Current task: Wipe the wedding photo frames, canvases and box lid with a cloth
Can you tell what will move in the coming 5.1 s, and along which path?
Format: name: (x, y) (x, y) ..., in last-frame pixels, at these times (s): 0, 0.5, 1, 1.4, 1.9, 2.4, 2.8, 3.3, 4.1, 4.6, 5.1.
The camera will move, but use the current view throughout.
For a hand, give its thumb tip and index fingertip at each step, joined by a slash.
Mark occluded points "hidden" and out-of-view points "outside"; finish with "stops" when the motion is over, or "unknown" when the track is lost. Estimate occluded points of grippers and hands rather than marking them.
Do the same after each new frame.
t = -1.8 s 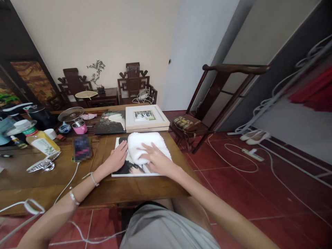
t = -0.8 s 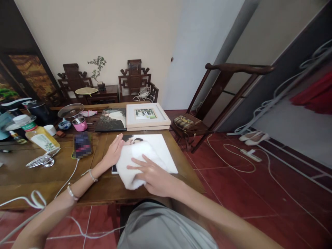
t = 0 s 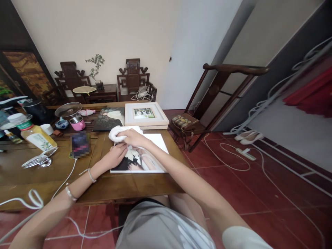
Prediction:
white folded cloth: (126, 135) (161, 142) (165, 149) (162, 138) (170, 165) (157, 135) (168, 170) (154, 136) (155, 148) (153, 144) (156, 153)
left hand: (128, 150)/(131, 146) (127, 150)/(132, 143) (128, 150)/(132, 143) (127, 150)/(132, 143) (128, 150)/(131, 142) (127, 149)/(130, 142) (127, 150)/(130, 142) (126, 149)/(128, 141) stops
right hand: (127, 140)/(117, 140) (168, 155)/(155, 153) (177, 165)/(162, 162) (168, 150)/(156, 148) (185, 185)/(167, 184) (162, 146)/(151, 144) (183, 193)/(165, 192) (157, 148)/(146, 144) (161, 163)/(146, 160) (158, 159)/(145, 157) (164, 170)/(148, 168)

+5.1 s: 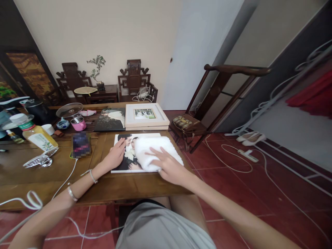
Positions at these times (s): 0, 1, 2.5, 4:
white folded cloth: (156, 154) (149, 151) (147, 140) (157, 160)
left hand: (124, 149)/(129, 142) (125, 149)/(128, 142) (126, 152)/(128, 142) (130, 153)/(128, 140)
right hand: (165, 171)/(149, 169) (157, 168)/(142, 166) (147, 151)/(136, 147) (168, 179)/(148, 176)

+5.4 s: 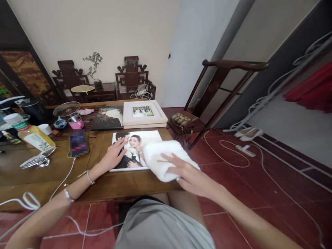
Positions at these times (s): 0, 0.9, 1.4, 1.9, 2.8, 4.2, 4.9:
white folded cloth: (168, 160) (165, 155) (156, 138) (165, 157) (154, 145) (147, 150) (147, 159)
right hand: (183, 177)/(163, 174) (181, 173)/(161, 171) (165, 147)/(151, 145) (181, 177)/(163, 176) (162, 160)/(146, 160) (158, 171)/(140, 169) (158, 176)/(141, 177)

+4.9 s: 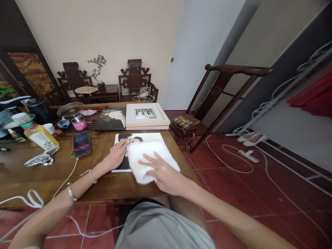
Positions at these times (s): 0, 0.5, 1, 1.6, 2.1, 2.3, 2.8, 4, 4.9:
white folded cloth: (150, 160) (149, 138) (135, 160) (134, 135) (145, 134) (159, 135) (169, 159) (173, 171) (169, 162)
left hand: (126, 150)/(129, 142) (126, 150)/(129, 142) (119, 138)/(121, 133) (129, 149)/(132, 145) stops
right hand: (161, 178)/(144, 179) (150, 150)/(138, 146) (144, 175)/(130, 180) (138, 144)/(127, 143) (147, 141)/(136, 140) (161, 141)/(150, 140) (186, 178)/(167, 176) (193, 192)/(173, 191) (183, 183)/(161, 180)

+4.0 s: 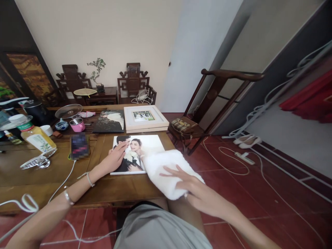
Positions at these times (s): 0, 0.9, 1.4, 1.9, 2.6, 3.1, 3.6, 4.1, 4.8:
white folded cloth: (170, 173) (166, 164) (154, 140) (157, 165) (147, 138) (154, 172) (145, 139) (150, 164) (141, 144)
left hand: (124, 153)/(129, 146) (125, 152)/(129, 146) (124, 153)/(130, 145) (124, 153)/(130, 145) (124, 153)/(129, 145) (125, 153)/(129, 145) (124, 153)/(129, 145) (124, 153)/(129, 145) (124, 147)/(127, 139)
right hand: (190, 194)/(170, 194) (180, 186)/(159, 183) (158, 152)/(145, 149) (167, 186)/(149, 185) (150, 149)/(138, 147) (166, 190)/(146, 190) (146, 150)/(135, 147) (159, 180)/(141, 180) (139, 157)/(128, 153)

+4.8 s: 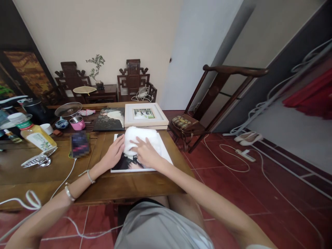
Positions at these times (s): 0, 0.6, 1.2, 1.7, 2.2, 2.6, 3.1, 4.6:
white folded cloth: (142, 142) (151, 155) (128, 134) (158, 135) (171, 167) (161, 136) (169, 157) (163, 152)
left hand: (124, 145)/(127, 137) (127, 149)/(129, 142) stops
right hand: (140, 155)/(129, 151) (162, 169)/(143, 168) (129, 138)/(119, 139) (164, 141)/(153, 140) (190, 187)/(167, 185) (168, 147)/(156, 145) (183, 175)/(165, 172) (173, 166)/(155, 164)

